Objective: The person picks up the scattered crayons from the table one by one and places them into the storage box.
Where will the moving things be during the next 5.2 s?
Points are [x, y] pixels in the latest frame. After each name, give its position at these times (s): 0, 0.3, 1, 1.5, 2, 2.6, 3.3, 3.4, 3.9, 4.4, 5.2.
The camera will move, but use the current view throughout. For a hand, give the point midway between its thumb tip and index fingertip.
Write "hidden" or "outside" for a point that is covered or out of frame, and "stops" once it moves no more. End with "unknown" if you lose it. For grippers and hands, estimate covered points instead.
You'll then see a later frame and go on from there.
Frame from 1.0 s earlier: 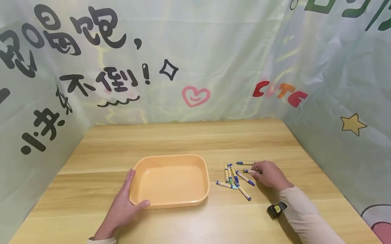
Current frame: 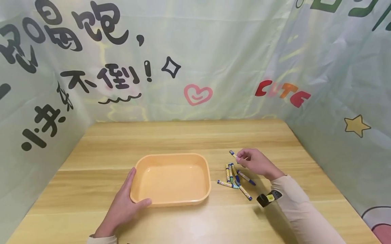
gray crayon with yellow wrapper: [237, 157] [228, 155] [211, 153] [203, 153] [197, 155] [189, 160] [181, 169] [180, 172] [184, 177] stops
right hand: [240, 160] [231, 158] [212, 153] [204, 154] [198, 155] [191, 160] [183, 169] [182, 172] [186, 179] [185, 176] [214, 148]

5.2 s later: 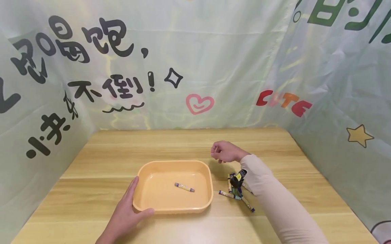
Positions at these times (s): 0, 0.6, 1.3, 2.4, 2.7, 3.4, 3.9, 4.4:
teal-blue crayon with yellow wrapper: [249, 173] [249, 173] [249, 173] [247, 170] [241, 166] [227, 159] [217, 157] [208, 158]
right hand: [215, 156] [241, 159] [251, 168] [251, 173] [244, 168] [230, 161] [220, 159] [210, 159]

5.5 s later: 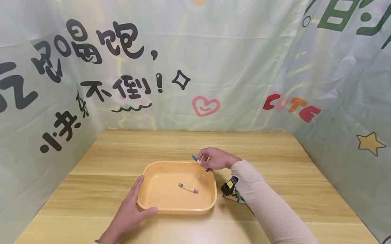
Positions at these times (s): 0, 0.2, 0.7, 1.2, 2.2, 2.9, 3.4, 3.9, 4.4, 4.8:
teal-blue crayon with yellow wrapper: [200, 163] [197, 165] [191, 172] [188, 179] [189, 184] stops
right hand: [202, 164] [198, 166] [193, 172] [192, 180] [193, 186] [198, 166] [218, 162] [236, 170] [251, 186] [255, 191]

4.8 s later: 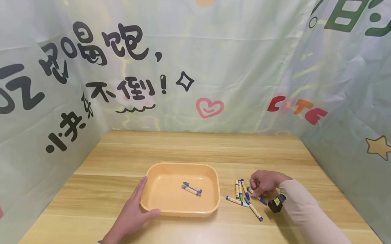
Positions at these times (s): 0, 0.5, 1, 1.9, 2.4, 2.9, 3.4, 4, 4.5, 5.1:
purple crayon with yellow wrapper: [257, 196] [257, 195] [257, 192] [243, 172] [234, 167] [225, 165] [215, 166] [205, 168] [198, 172] [195, 181]
right hand: [259, 194] [259, 194] [260, 191] [243, 170] [234, 165] [225, 163] [215, 164] [204, 166] [198, 171] [195, 179]

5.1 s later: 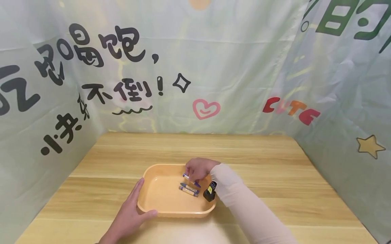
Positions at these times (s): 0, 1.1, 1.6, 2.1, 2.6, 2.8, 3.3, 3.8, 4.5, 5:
dark blue crayon with yellow wrapper: [242, 189] [242, 189] [242, 189] [242, 189] [242, 189] [242, 189] [241, 189] [243, 186] [243, 182] [240, 176]
right hand: [192, 179] [198, 182] [202, 170] [227, 170] [241, 178] [243, 181] [243, 186] [244, 183] [243, 179] [240, 172]

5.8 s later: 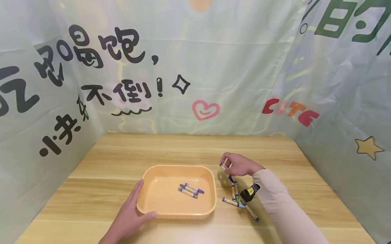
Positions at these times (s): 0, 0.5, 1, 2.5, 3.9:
dark blue crayon with yellow wrapper: [227, 172] [217, 170] [210, 168] [190, 183] [184, 196]
right hand: [226, 169] [216, 166] [209, 165] [188, 181] [186, 197]

